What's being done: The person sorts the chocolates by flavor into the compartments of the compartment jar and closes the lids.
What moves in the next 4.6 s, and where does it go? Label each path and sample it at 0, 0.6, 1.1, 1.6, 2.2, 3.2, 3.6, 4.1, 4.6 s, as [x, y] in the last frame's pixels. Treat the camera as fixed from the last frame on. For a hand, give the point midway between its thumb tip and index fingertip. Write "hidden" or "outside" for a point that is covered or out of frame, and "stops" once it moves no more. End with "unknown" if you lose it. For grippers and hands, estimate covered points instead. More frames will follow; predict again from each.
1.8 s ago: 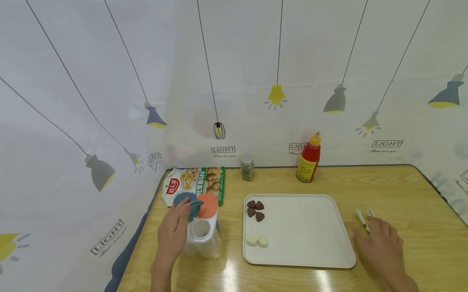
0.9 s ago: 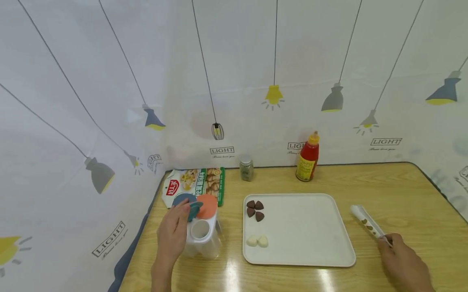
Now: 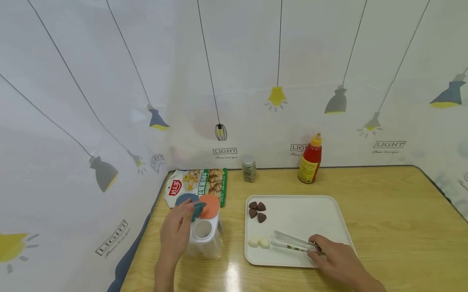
white-tipped metal tongs: [298, 244] [287, 242] [285, 242] [284, 235] [271, 229] [270, 229] [274, 231] [270, 220] [245, 221]
white chocolate: [265, 243] [265, 243] [263, 238] [254, 223] [253, 222] [251, 225] [254, 225] [248, 215] [224, 216]
right hand: [304, 243] [293, 238] [291, 239] [290, 232] [277, 229] [276, 226] [279, 228] [278, 221] [258, 223]

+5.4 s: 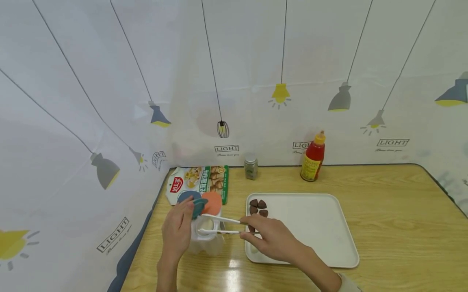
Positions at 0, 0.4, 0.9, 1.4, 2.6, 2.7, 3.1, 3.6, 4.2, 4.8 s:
white-tipped metal tongs: [227, 226] [235, 223] [261, 224] [276, 245] [275, 254] [274, 254] [276, 250] [267, 231] [228, 224] [227, 228]
white chocolate: [254, 248] [254, 248] [254, 248] [254, 248] [253, 248] [253, 247] [253, 243] [244, 222] [204, 220] [204, 223]
right hand: [240, 227] [246, 224] [268, 226] [281, 244] [281, 252] [281, 252] [282, 248] [277, 234] [242, 225] [238, 228]

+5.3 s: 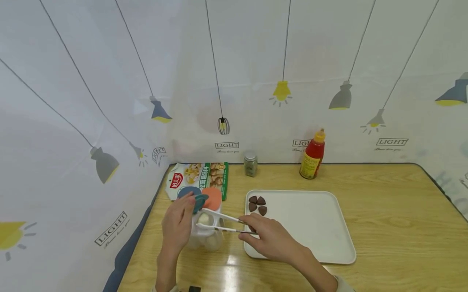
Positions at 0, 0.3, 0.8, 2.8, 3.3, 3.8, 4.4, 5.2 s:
white-tipped metal tongs: [227, 224] [227, 223] [229, 223] [376, 233] [382, 235] [384, 237] [387, 241] [387, 241]
compartment jar with colored lids: [205, 221] [205, 221] [204, 220] [204, 219] [204, 220] [205, 217] [209, 211] [203, 209]
left hand: [198, 196] [198, 196] [198, 196] [213, 213] [214, 217] [217, 211] [222, 201] [219, 205]
right hand: [238, 225] [237, 226] [239, 224] [375, 237] [381, 247] unknown

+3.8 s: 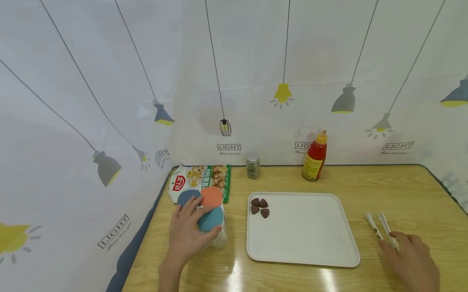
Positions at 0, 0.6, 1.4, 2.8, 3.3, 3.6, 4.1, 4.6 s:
left hand: [219, 213] [223, 203] [221, 207] [214, 189] [209, 183] stops

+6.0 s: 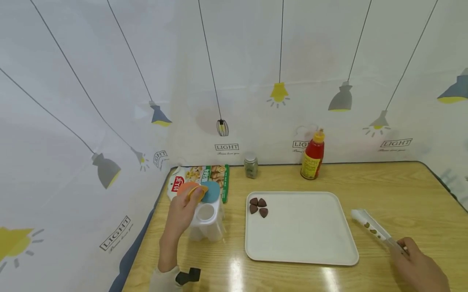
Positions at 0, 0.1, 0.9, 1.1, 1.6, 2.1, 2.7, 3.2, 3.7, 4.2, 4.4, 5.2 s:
white-tipped metal tongs: [380, 232] [370, 227] [288, 221] [285, 220] [277, 220] [283, 218] [246, 210] [230, 215] [263, 205] [279, 209] [278, 211] [279, 206]
dark chocolate: [263, 213] [263, 213] [263, 213] [263, 213] [259, 210] [261, 207] [220, 201] hidden hidden hidden hidden hidden
dark chocolate: [262, 203] [262, 203] [262, 203] [262, 203] [262, 203] [262, 203] [262, 203] [262, 203] [262, 203] [262, 203] [261, 202] [257, 194]
right hand: [383, 239] [373, 235] [300, 223] [296, 221] [290, 223] [293, 221] [261, 213] [246, 215] [274, 208] [289, 212] [288, 213] [287, 209]

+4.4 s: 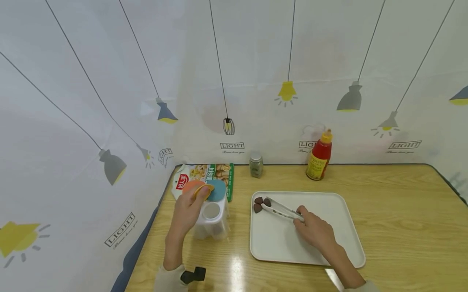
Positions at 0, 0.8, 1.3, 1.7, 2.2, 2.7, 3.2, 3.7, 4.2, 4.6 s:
white-tipped metal tongs: [284, 211] [286, 206] [265, 202] [243, 214] [248, 211] [273, 213] [276, 218] [277, 219] [277, 215] [262, 209]
dark chocolate: [267, 202] [263, 194] [238, 189] [215, 203] hidden hidden hidden hidden hidden hidden
dark chocolate: [257, 208] [257, 208] [257, 208] [257, 208] [257, 208] [257, 208] [257, 207] [258, 209] [257, 202] [240, 195]
right hand: [294, 214] [293, 210] [276, 210] [257, 218] [261, 217] [280, 217] [283, 221] [285, 223] [284, 220] [271, 215]

